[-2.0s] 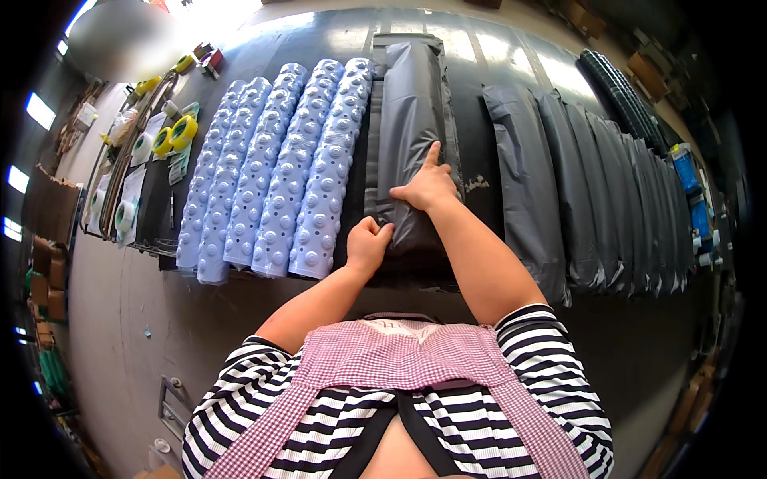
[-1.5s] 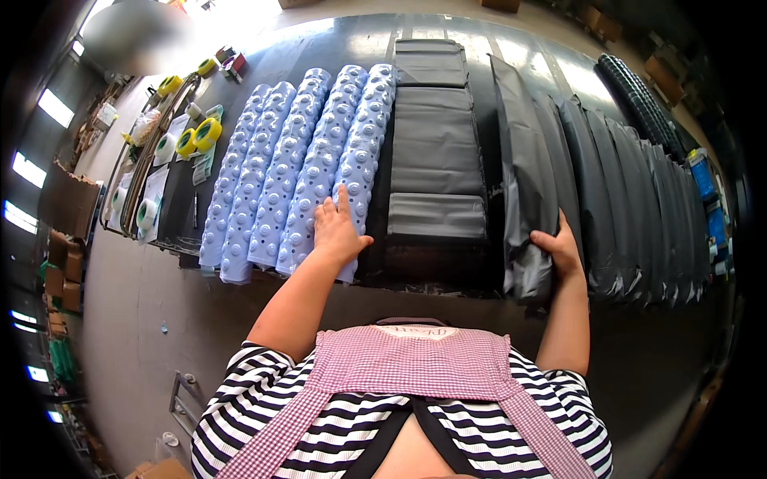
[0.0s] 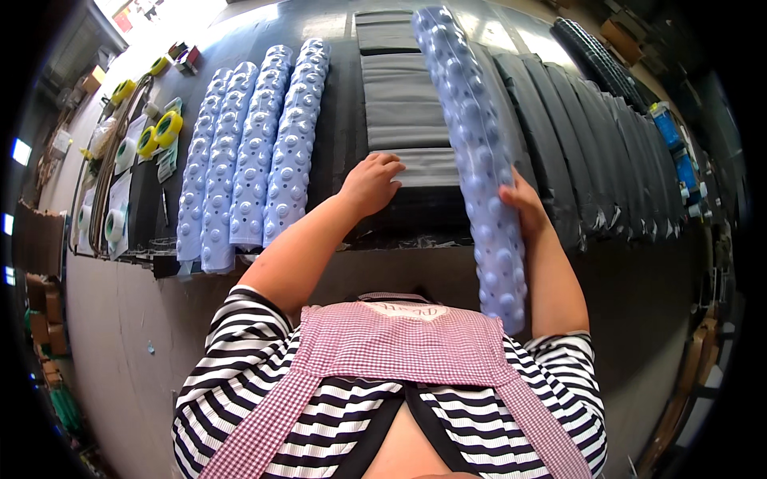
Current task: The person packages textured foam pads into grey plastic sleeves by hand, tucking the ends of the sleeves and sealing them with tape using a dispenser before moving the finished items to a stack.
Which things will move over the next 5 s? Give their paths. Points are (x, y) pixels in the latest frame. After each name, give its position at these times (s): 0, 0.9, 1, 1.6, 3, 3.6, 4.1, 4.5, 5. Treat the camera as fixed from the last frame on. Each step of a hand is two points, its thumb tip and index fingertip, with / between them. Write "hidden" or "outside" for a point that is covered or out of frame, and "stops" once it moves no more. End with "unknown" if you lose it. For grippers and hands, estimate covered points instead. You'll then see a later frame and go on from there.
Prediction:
rolled light blue textured pad: (482, 162) (445, 214) (446, 209) (415, 162) hidden hidden hidden hidden hidden
grey plastic sleeve: (407, 120) (413, 104) (413, 103) (412, 47) (408, 116) (404, 147) (401, 141) (402, 132) (408, 122)
left hand: (397, 184)/(402, 168) (412, 156)/(416, 153) (413, 160)/(416, 157) (373, 61)/(384, 53) (386, 216)/(375, 198) (422, 265)/(424, 250) (349, 302)/(351, 305) (353, 223)/(364, 211) (387, 208)/(393, 202)
right hand: (504, 193)/(487, 164) (463, 332)/(490, 282) (463, 329)/(490, 279) (436, 146)/(456, 127) (438, 241)/(430, 250) (436, 262)/(428, 265) (449, 263)/(439, 262) (445, 213)/(444, 204) (452, 204)/(441, 205)

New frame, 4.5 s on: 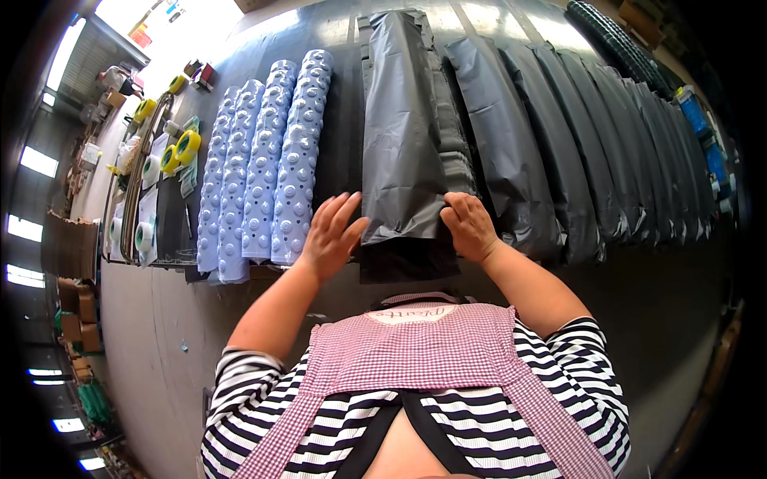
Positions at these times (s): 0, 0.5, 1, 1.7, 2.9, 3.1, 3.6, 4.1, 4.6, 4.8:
grey plastic sleeve: (401, 141) (407, 131) (407, 141) (407, 136) (481, 142) (474, 144) (474, 144) (475, 139) stops
stack of flat grey sleeves: (453, 146) (453, 146) (453, 146) (453, 146) (411, 134) (406, 131) (408, 124) (380, 137) (378, 150) (378, 150)
left hand: (354, 236)/(362, 225) (386, 221)/(394, 214) (380, 208)/(378, 228) (371, 186)/(365, 183) (386, 171)/(369, 174) (389, 161)/(387, 172) (396, 163)/(370, 155) (354, 179)/(334, 157) (333, 204)/(313, 186) (316, 206)/(281, 179)
right hand: (449, 222)/(446, 214) (452, 214)/(442, 215) (451, 200)/(460, 218) (399, 180)/(432, 132) (496, 207)/(519, 163) (485, 205)/(511, 162) (481, 203)/(512, 161) (487, 187)/(511, 154) (471, 192)/(489, 149) (405, 241)/(403, 202)

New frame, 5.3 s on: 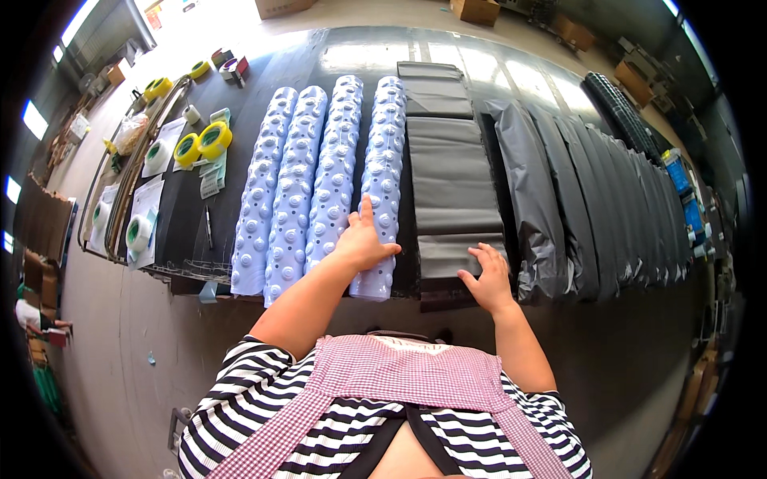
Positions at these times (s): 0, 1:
left hand: (396, 251)/(362, 197) (421, 254)/(378, 205)
right hand: (461, 275)/(471, 254) (475, 321)/(478, 305)

